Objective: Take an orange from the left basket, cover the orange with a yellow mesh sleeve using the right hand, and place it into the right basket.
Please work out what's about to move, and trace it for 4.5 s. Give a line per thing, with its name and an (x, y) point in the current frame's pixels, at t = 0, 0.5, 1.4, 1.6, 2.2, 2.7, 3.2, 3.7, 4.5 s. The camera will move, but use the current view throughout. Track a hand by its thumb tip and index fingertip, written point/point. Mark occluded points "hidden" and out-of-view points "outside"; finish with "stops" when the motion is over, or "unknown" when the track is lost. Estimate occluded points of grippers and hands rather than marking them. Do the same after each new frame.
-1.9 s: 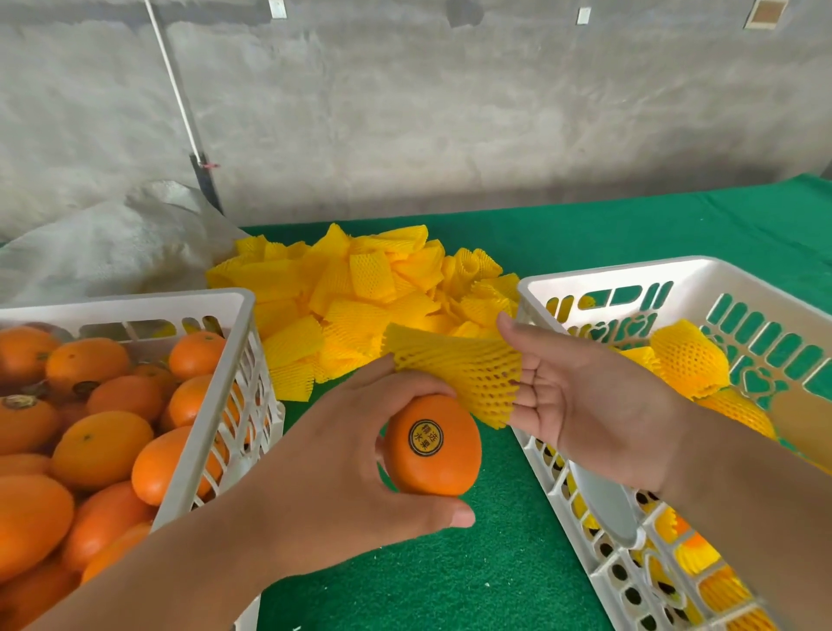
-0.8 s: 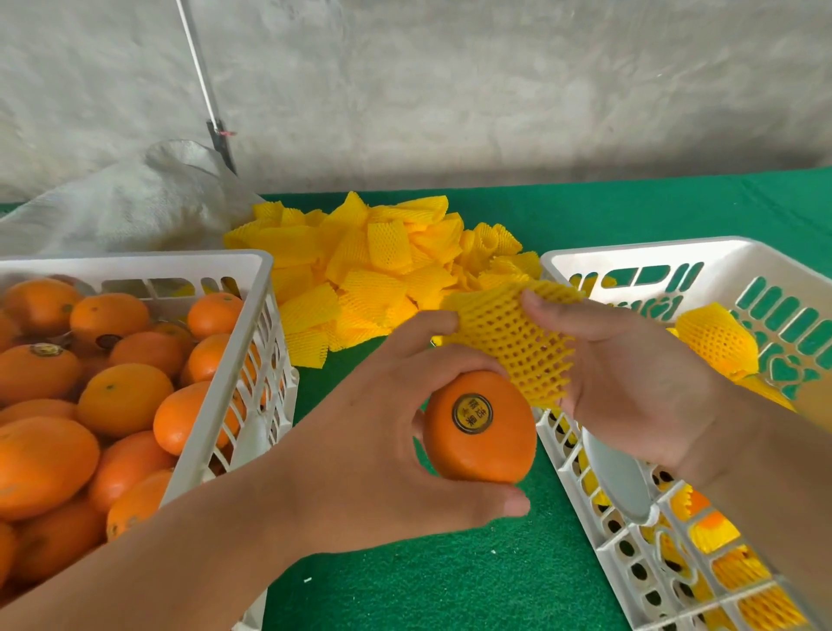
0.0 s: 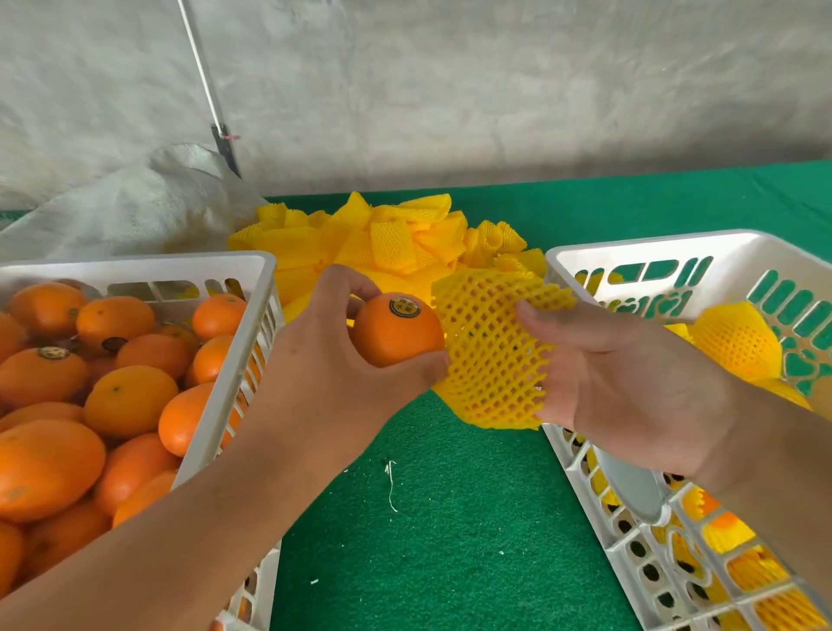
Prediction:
orange with sticker: (398, 333) (411, 352) (432, 354) (435, 360) (440, 377) (430, 381) (442, 374) (447, 375) (453, 366)
yellow mesh sleeve: (497, 347) (494, 357) (495, 356) (494, 364) (486, 368) (475, 377) (475, 364) (470, 370) (467, 366)
left hand: (454, 364)/(390, 299) (471, 393)/(428, 306) (457, 401)/(443, 312) (455, 414)/(456, 318) (458, 361)/(441, 336) (416, 340)/(422, 361) (402, 343)/(411, 359) (399, 344)/(405, 358) (394, 332)/(402, 319)
right hand: (510, 314)/(453, 306) (512, 324)/(448, 308) (511, 338)/(452, 314) (502, 347)/(445, 322) (491, 378)/(448, 345) (483, 368)/(452, 361) (518, 284)/(476, 314) (496, 365)/(475, 354) (501, 357)/(487, 354)

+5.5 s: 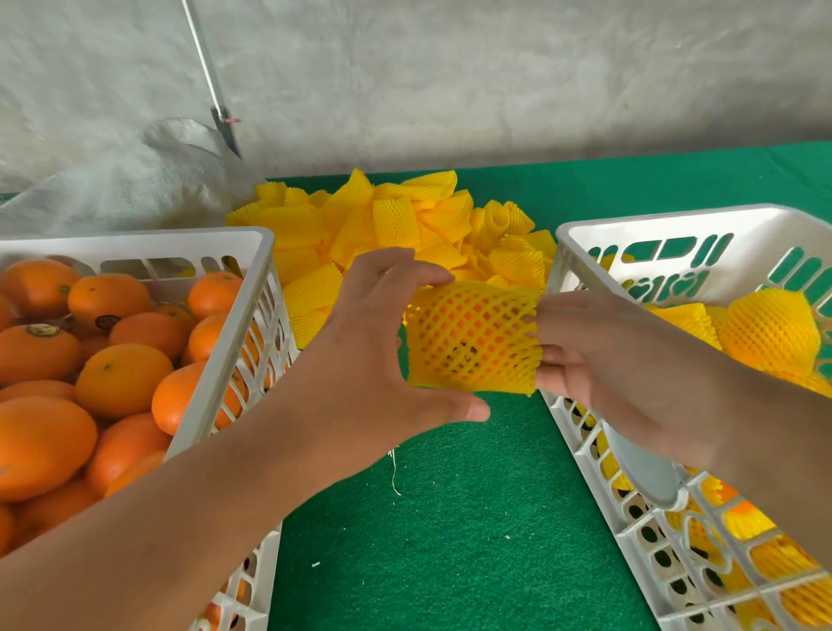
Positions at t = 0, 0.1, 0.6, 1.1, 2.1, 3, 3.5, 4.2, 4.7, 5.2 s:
orange with sticker: (458, 340) (453, 339) (481, 364) (681, 222) hidden hidden hidden hidden (668, 328) (668, 328)
yellow mesh sleeve: (472, 338) (467, 341) (483, 369) (681, 218) hidden hidden hidden hidden (668, 328) (668, 328)
orange with sticker: (212, 340) (212, 340) (212, 340) (212, 340) (212, 340) (208, 325) (277, 196) (312, 248) (325, 261) hidden
yellow mesh sleeve: hidden hidden hidden hidden hidden hidden hidden (377, 296) (388, 273) (463, 187)
left hand: (497, 420)/(465, 278) (492, 401)/(455, 284) (498, 420)/(472, 275) (472, 362)/(458, 322) (447, 406)/(416, 404) (227, 341)/(212, 313) (297, 211)/(270, 202) (314, 252)/(327, 228) (394, 265)/(355, 199) unknown
right hand: (502, 325)/(475, 350) (500, 329)/(470, 352) (455, 386)/(450, 306) (730, 150)/(695, 198) (639, 305)/(632, 285) (595, 302)/(584, 266) (569, 276)/(566, 241) (400, 281)/(403, 277) (424, 267)/(430, 258) (553, 193)/(534, 107)

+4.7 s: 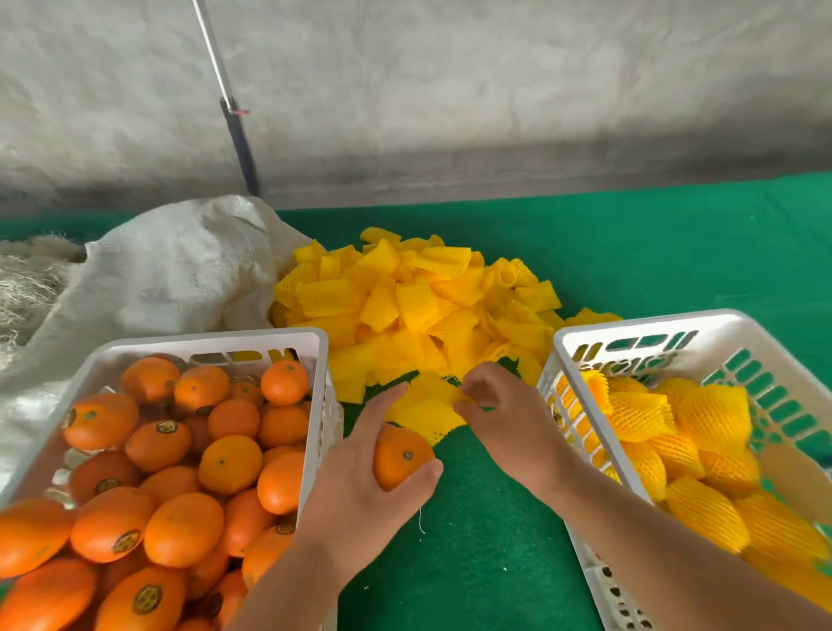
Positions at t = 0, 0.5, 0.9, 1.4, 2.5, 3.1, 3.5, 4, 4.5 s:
orange with sticker: (402, 458) outside outside outside outside outside outside outside outside
yellow mesh sleeve: (428, 406) (538, 580) (548, 630) outside hidden hidden hidden hidden outside
left hand: (446, 461)/(414, 386) outside/(478, 544) outside/(415, 568) outside/(442, 604) outside outside/(403, 615) outside outside outside/(442, 611)
right hand: (454, 400)/(460, 397) (546, 517)/(538, 497) (559, 578)/(574, 576) (592, 601)/(610, 597) outside unknown

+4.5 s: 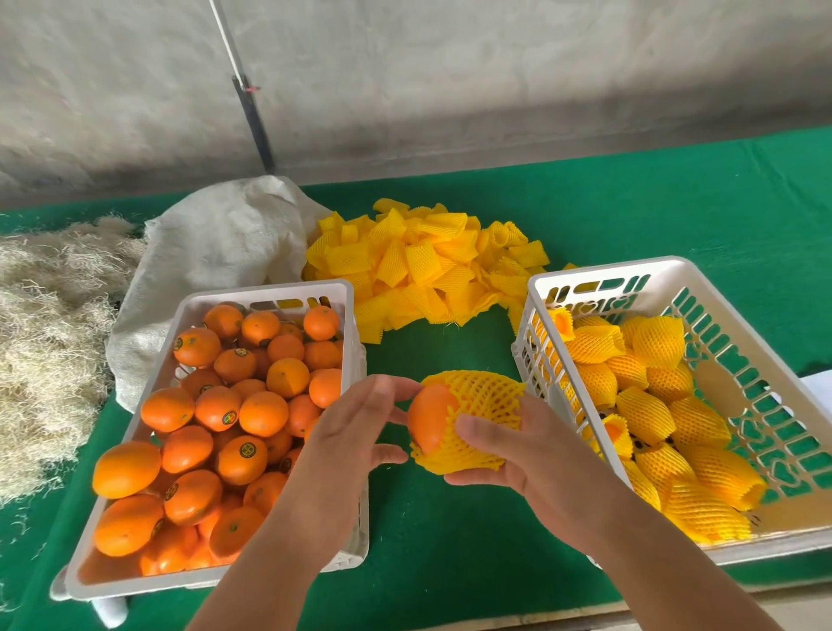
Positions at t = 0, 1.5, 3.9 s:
orange with sticker: (445, 419) (474, 431) (627, 319)
yellow mesh sleeve: (473, 420) (471, 429) (627, 318)
left hand: (390, 372)/(422, 385) (416, 399)/(459, 383) (396, 470)/(354, 402)
right hand: (457, 429)/(458, 394) (475, 434)/(470, 401) (599, 335)/(602, 324)

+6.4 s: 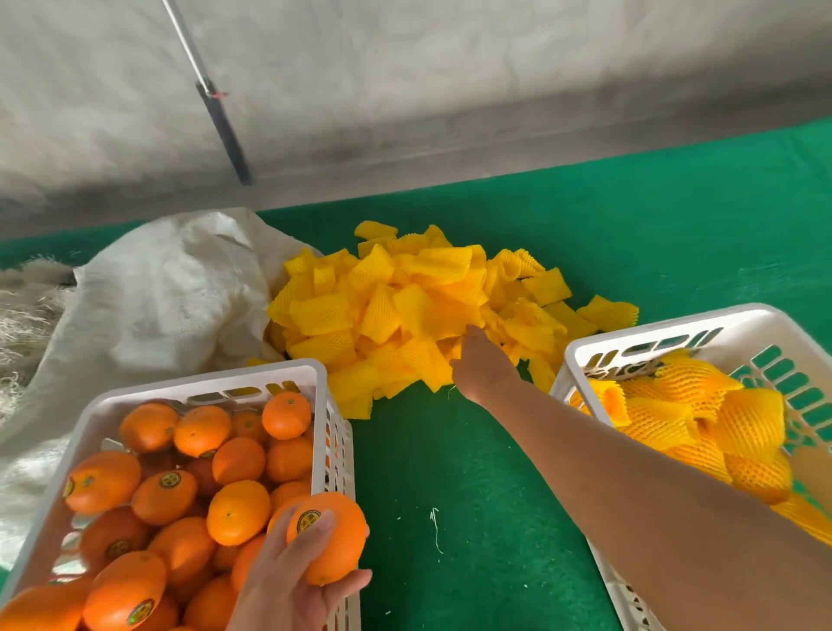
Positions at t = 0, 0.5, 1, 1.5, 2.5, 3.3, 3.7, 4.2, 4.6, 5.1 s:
orange with sticker: (325, 536) outside outside (352, 506) outside outside outside outside outside outside
yellow mesh sleeve: hidden (416, 507) (427, 610) (483, 539) (568, 611) outside outside outside outside outside
yellow mesh sleeve: hidden (378, 431) (422, 450) stops
left hand: (330, 508)/(327, 483) (371, 574)/(366, 515) outside/(332, 563) (374, 449)/(377, 433) outside/(520, 587) outside outside outside outside outside/(374, 593)
right hand: (457, 362)/(461, 344) (441, 498)/(444, 481) (478, 597)/(445, 583) (527, 555)/(517, 534) (574, 533)/(581, 512) outside/(595, 622) outside outside outside outside

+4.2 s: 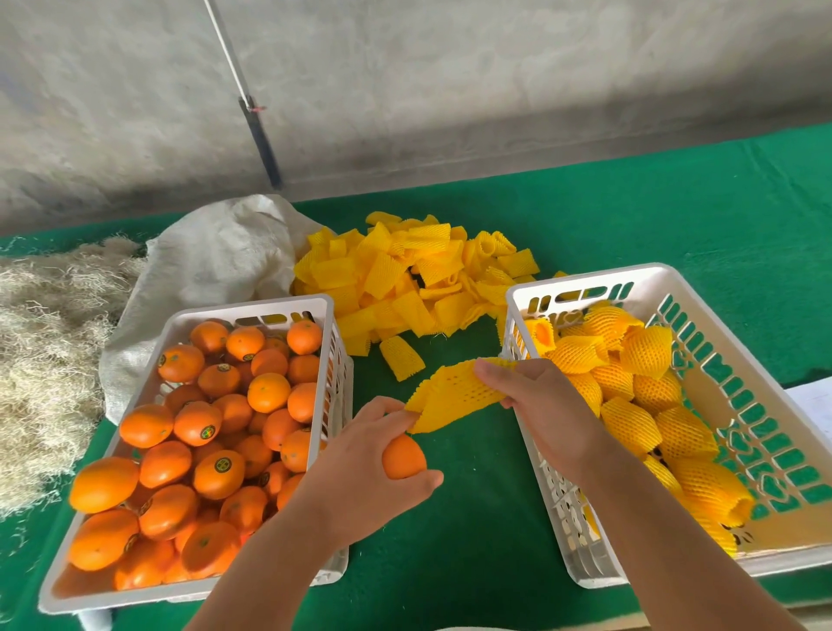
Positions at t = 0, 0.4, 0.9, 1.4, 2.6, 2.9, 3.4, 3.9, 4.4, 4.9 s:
orange with sticker: (400, 461) (395, 469) (360, 415) (374, 436) (400, 430) (412, 429) (425, 435) (428, 440) (432, 447) (436, 450)
yellow mesh sleeve: (455, 393) (448, 405) (432, 416) (417, 429) (435, 434) (441, 434) (429, 436) (426, 432) (434, 437) (438, 437)
left hand: (449, 474)/(430, 420) (439, 456)/(433, 420) (356, 397)/(350, 382) (399, 439)/(369, 401) (427, 455)/(397, 382) (370, 395)/(401, 398) (391, 395)/(407, 392) (379, 389)/(393, 409) (412, 425)/(397, 429) (418, 436)/(422, 414)
right hand: (483, 354)/(471, 393) (469, 371)/(441, 392) (459, 400)/(419, 407) (442, 437)/(429, 407) (449, 429)/(417, 408) (454, 423)/(422, 399) (416, 437)/(415, 395) (412, 448)/(423, 391) (406, 470)/(426, 375) (406, 471)/(430, 368)

